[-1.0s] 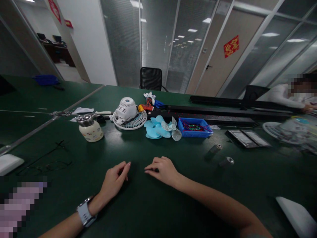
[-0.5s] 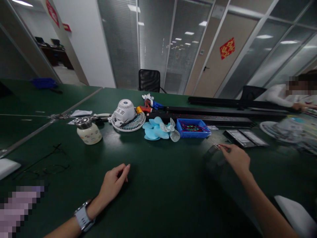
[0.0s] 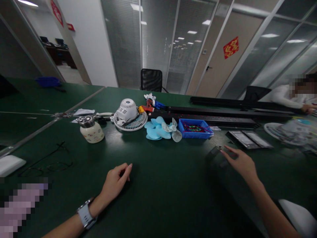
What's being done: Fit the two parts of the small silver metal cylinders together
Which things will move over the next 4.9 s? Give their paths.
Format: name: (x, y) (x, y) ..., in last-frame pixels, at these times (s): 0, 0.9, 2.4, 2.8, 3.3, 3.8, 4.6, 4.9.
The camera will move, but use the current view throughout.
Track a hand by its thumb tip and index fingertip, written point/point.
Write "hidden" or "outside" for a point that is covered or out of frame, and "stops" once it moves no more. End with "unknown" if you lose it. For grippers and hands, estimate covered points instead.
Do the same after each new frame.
small silver metal cylinder: (229, 161) (153, 180) (154, 182) (157, 177) (160, 168) (158, 177) (221, 162) (225, 161)
tiny metal ring part: hidden (152, 178) (143, 178) stops
left hand: (133, 166)/(128, 178) (141, 183)/(146, 176) (141, 174)/(144, 171) (137, 167)/(140, 173) (137, 169)/(141, 173) (135, 169)/(133, 184) (133, 166)/(135, 174) (133, 166)/(135, 174)
right hand: (222, 152)/(225, 147) (147, 195)/(151, 177) (152, 194)/(155, 182) (156, 182)/(159, 174) (161, 166)/(157, 164) (156, 186)/(161, 173) (217, 164)/(222, 161) (220, 163)/(232, 157)

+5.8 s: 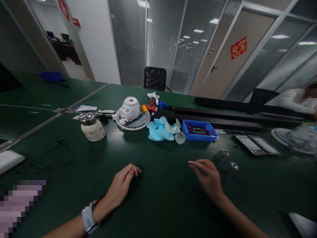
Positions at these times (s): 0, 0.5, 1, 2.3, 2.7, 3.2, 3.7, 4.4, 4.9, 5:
small silver metal cylinder: (222, 155) (222, 155) (222, 155) (158, 180) (158, 181) (161, 179) (167, 172) (165, 183) (183, 167) (198, 160)
tiny metal ring part: hidden hidden hidden (159, 177) (159, 176) (151, 178) (144, 179) stops
tiny metal ring part: (189, 163) (234, 164) hidden hidden hidden hidden hidden hidden hidden hidden
left hand: (133, 169)/(136, 177) (134, 169)/(136, 177) (134, 169)/(136, 177) (152, 185)/(157, 174) (154, 176)/(151, 168) (145, 180)/(145, 165) (139, 172)/(138, 183) (139, 172)/(143, 177) (140, 172)/(140, 180) (140, 173)/(140, 181)
right hand: (193, 167)/(191, 162) (240, 165)/(237, 162) (234, 163)/(237, 157) (155, 191)/(154, 174) (156, 191)/(155, 178) (159, 184)/(157, 174) (168, 167)/(161, 167) (160, 189)/(167, 179) (181, 173)/(181, 165) (196, 164)/(196, 157)

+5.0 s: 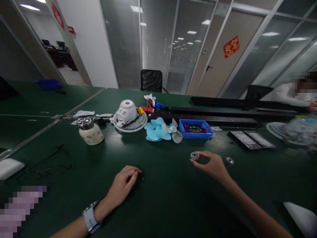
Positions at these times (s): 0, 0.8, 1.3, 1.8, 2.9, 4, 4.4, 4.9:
small silver metal cylinder: (228, 162) (228, 162) (228, 162) (228, 162) (228, 162) (156, 183) (159, 177) (167, 169)
small silver metal cylinder: (194, 157) (208, 152) (216, 149) stops
tiny metal ring part: (143, 178) (143, 178) (141, 180) (218, 145) hidden hidden hidden hidden
tiny metal ring part: hidden hidden hidden hidden hidden (156, 181) (144, 178) (143, 178)
left hand: (138, 173)/(139, 180) (137, 172)/(139, 179) (136, 170)/(140, 173) (136, 171)/(139, 173) (137, 171)/(140, 174) (153, 185)/(156, 182) (142, 177)/(140, 172) (138, 170)/(141, 173)
right hand: (193, 161)/(192, 155) (199, 151)/(198, 143) (143, 183)/(141, 179) (220, 143)/(222, 145) (225, 157)/(226, 148) (151, 197)/(153, 181) (154, 186)/(152, 172) (167, 164)/(161, 165)

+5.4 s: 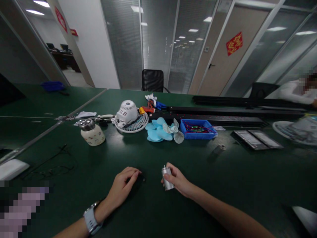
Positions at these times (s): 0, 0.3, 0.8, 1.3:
small silver metal cylinder: (167, 178) (162, 177) (162, 174) (214, 164)
left hand: (138, 173)/(142, 177) (137, 171)/(141, 175) (135, 171)/(141, 173) (133, 176)/(132, 186)
right hand: (163, 176)/(166, 173) (162, 179)/(160, 171) (163, 169)/(156, 167) (210, 166)/(214, 159)

